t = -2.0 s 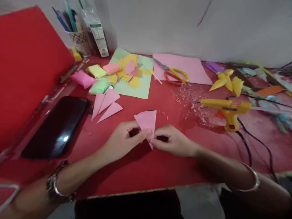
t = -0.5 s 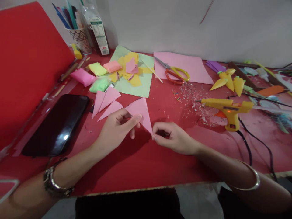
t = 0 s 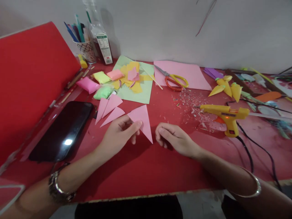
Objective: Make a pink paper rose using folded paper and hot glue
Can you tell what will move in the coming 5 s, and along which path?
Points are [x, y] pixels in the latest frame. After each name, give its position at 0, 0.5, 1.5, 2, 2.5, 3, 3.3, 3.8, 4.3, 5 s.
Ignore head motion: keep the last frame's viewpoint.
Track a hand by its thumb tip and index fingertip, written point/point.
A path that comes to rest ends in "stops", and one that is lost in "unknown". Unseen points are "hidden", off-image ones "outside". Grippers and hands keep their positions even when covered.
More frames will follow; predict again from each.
folded pink paper cone: [142, 120] [152, 135] [132, 112] [135, 117] [135, 116] [134, 117] [124, 109] [129, 101] [125, 104] [125, 102]
red and yellow handled scissors: [171, 78] [171, 78] [171, 78] [169, 75] [169, 76] [183, 62] [216, 123] [201, 142] [193, 141] [196, 148]
left hand: [141, 122]/[136, 132] [148, 133]/[142, 148] [135, 119]/[129, 127] [137, 116]/[138, 127] [137, 117]/[135, 127] [132, 117]/[129, 135] [121, 118]/[127, 132] [146, 107]/[129, 131] [142, 106]/[143, 134] [143, 108]/[141, 134]
right hand: [157, 130]/[160, 141] [152, 140]/[159, 149] [150, 120]/[146, 121] [162, 80]/[165, 77] [161, 81]/[165, 79] [178, 64]/[163, 87] [201, 143]/[183, 139] [181, 160]/[187, 146] [176, 160]/[184, 144] [183, 167]/[192, 150]

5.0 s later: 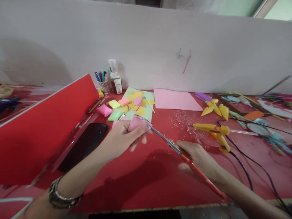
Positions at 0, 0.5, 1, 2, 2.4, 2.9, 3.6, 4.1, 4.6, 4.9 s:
folded pink paper cone: [136, 123] [138, 127] [138, 127] [125, 139] [126, 141] [127, 142] [130, 144] [139, 158] [150, 140] [150, 142]
red and yellow handled scissors: [177, 150] [177, 149] [177, 150] [167, 130] stops
thin pink paper offcut: hidden hidden hidden [145, 138] [145, 138] [136, 109] hidden hidden hidden hidden
left hand: [147, 127]/[146, 143] [150, 132]/[147, 147] [149, 133]/[145, 147] [136, 149]/[129, 141] [136, 154]/[131, 145] [135, 150]/[134, 145] [142, 155]/[140, 152] [150, 171]/[151, 156] [141, 144]/[137, 155] [140, 142]/[136, 155]
right hand: [174, 167]/[185, 160] [176, 170]/[183, 159] [173, 169]/[187, 162] [166, 134]/[171, 133] [144, 142]/[141, 135] [140, 112]/[136, 111] [138, 152]/[129, 142] [140, 170]/[138, 164] [148, 144]/[142, 142] [146, 147]/[142, 146]

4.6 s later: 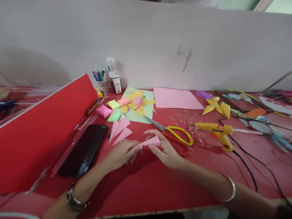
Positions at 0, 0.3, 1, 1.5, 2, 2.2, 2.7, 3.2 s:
folded pink paper cone: [151, 142] [152, 143] [148, 145] [148, 145] [147, 144] [146, 144] [137, 141] [121, 132]
left hand: [143, 145]/[139, 157] [142, 144]/[138, 157] [139, 137]/[148, 140] [138, 134]/[149, 138] [141, 136]/[149, 138] [141, 138]/[148, 139] [133, 132]/[139, 143] [116, 118]/[119, 131]
right hand: [150, 146]/[144, 143] [148, 148]/[144, 148] [145, 160]/[135, 143] [146, 161]/[134, 143] [148, 148]/[135, 144] [147, 150]/[135, 148] [145, 164]/[132, 145] [145, 165]/[131, 148]

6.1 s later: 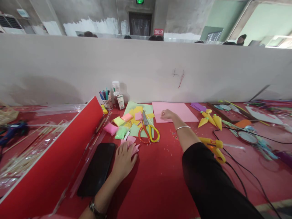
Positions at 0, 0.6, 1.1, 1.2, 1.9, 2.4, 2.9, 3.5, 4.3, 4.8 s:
pink paper sheet: [174, 112] [174, 112] [174, 112] [174, 112] [174, 112] [174, 112] [174, 112] [174, 111] [174, 113] [164, 106]

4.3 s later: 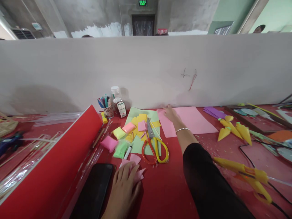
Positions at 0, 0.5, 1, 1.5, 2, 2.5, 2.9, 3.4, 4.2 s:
pink paper sheet: [185, 121] [172, 115] [169, 137] outside outside outside outside outside outside
left hand: [134, 179]/[140, 168] [135, 179]/[139, 168] [135, 182]/[119, 161] outside unknown
right hand: [162, 113]/[163, 110] [164, 100]/[164, 97] [189, 114]/[178, 116] unknown

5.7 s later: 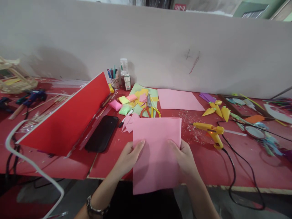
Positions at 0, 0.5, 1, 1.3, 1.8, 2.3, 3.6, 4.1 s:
pink paper sheet: [156, 155] [157, 154] [156, 155] [156, 155] [152, 164] [164, 147] [155, 144] [154, 143]
left hand: [143, 141]/[140, 150] [147, 143]/[143, 154] [148, 146]/[148, 152] [147, 146]/[145, 155] [147, 149]/[136, 154] [142, 135]/[139, 135] [143, 129]/[143, 130] [142, 166]/[149, 156]
right hand: [167, 141]/[165, 143] [169, 140]/[165, 144] [165, 143]/[165, 142] [165, 142]/[163, 142] [169, 136]/[166, 133] [183, 131]/[186, 138] [153, 186]/[147, 159] [153, 186]/[146, 162]

